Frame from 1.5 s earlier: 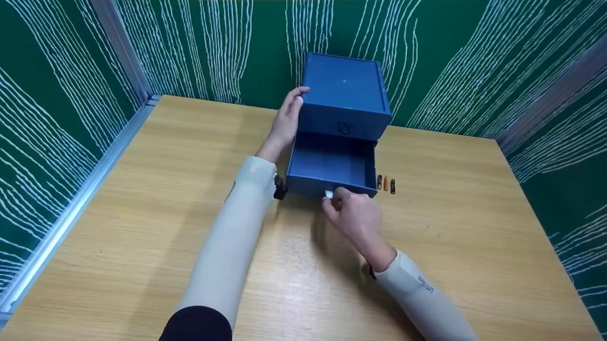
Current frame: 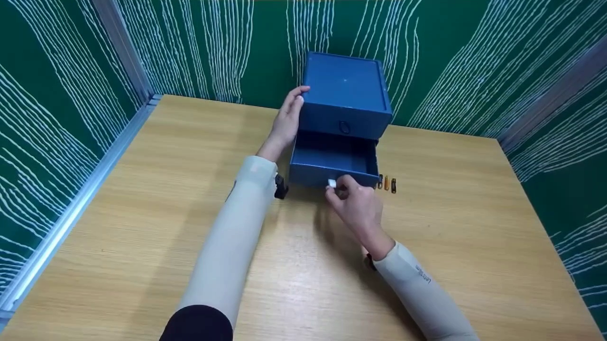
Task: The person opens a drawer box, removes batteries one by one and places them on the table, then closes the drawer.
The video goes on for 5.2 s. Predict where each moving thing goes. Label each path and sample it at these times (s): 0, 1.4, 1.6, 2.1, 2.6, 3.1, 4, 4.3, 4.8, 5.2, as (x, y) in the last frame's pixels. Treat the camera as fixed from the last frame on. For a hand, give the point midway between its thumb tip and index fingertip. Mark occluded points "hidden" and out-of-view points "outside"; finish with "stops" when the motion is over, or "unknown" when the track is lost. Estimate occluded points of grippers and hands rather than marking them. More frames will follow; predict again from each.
blue drawer with white knob: (333, 175) (335, 159) (336, 157) (336, 151) (335, 149) (336, 146) stops
right hand: (345, 185) (347, 169) (347, 166) (347, 161) (346, 159) (347, 156) (347, 152) (347, 151) (345, 160) (342, 167)

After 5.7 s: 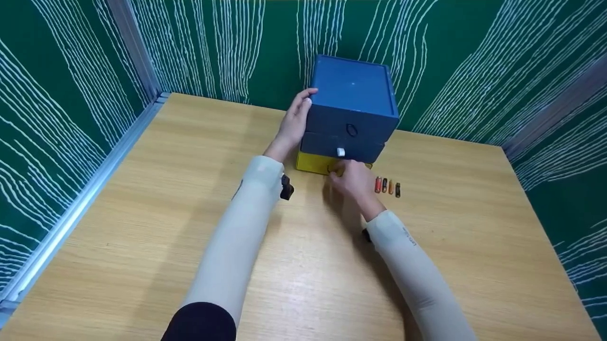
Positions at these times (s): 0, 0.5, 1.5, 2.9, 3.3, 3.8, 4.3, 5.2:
yellow drawer with black loop handle: (326, 165) (326, 165) (327, 165) (330, 170) (332, 172) (333, 176) (333, 179) (331, 185)
right hand: (344, 172) (344, 172) (346, 173) (345, 182) (345, 186) (344, 193) (342, 201) (340, 212)

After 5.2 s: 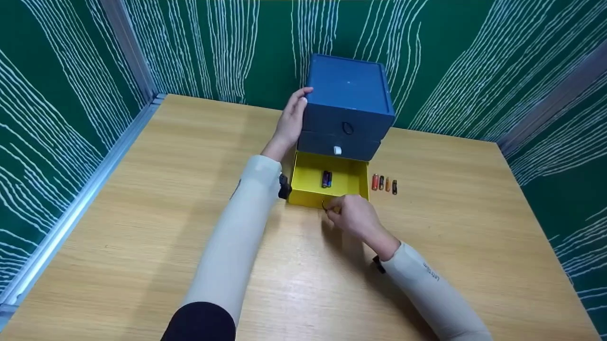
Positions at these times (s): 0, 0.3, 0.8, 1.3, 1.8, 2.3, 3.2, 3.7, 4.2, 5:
right hand: (338, 210) (337, 214) (337, 219) (341, 216) (346, 206) (345, 191) (342, 184) stops

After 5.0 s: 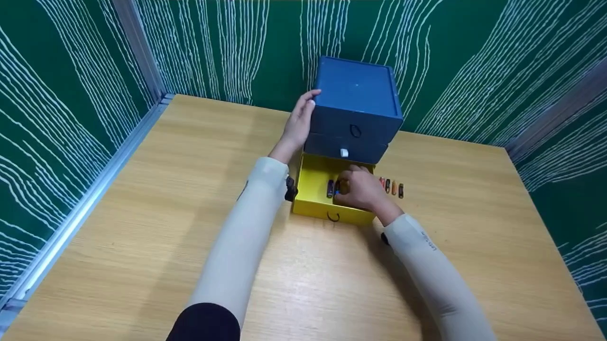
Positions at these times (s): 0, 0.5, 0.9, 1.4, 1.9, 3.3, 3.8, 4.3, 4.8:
blue and black battery: (338, 187) (342, 183) (349, 180) (358, 179) (370, 178) (402, 183) (410, 188) stops
right hand: (349, 187) (354, 182) (360, 180) (368, 179) (381, 177) (412, 183) (420, 187) (421, 191) (419, 193)

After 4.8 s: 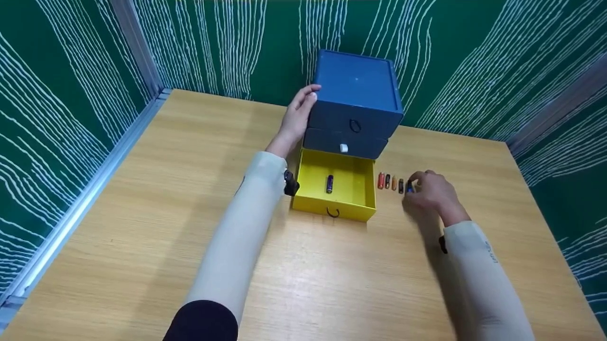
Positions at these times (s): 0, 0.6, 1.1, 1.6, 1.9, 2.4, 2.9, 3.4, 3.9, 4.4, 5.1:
right hand: (419, 188) (418, 188) (419, 188) (420, 182) (419, 181) (414, 178) (405, 175) (393, 174) (371, 172) (355, 174) (346, 179)

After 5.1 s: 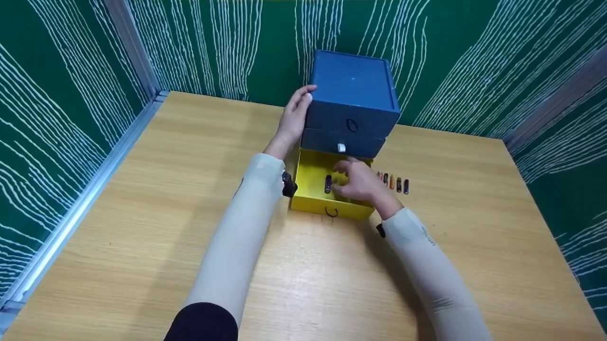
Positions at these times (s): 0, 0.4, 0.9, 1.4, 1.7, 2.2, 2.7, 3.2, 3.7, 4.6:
purple battery: (328, 184) (328, 184) (328, 182) (328, 182) (330, 182) (332, 179) (342, 178) (359, 173) (369, 172) (379, 175)
right hand: (344, 178) (340, 181) (339, 182) (338, 183) (338, 183) (343, 179) (352, 179) (369, 175) (378, 172) (389, 177)

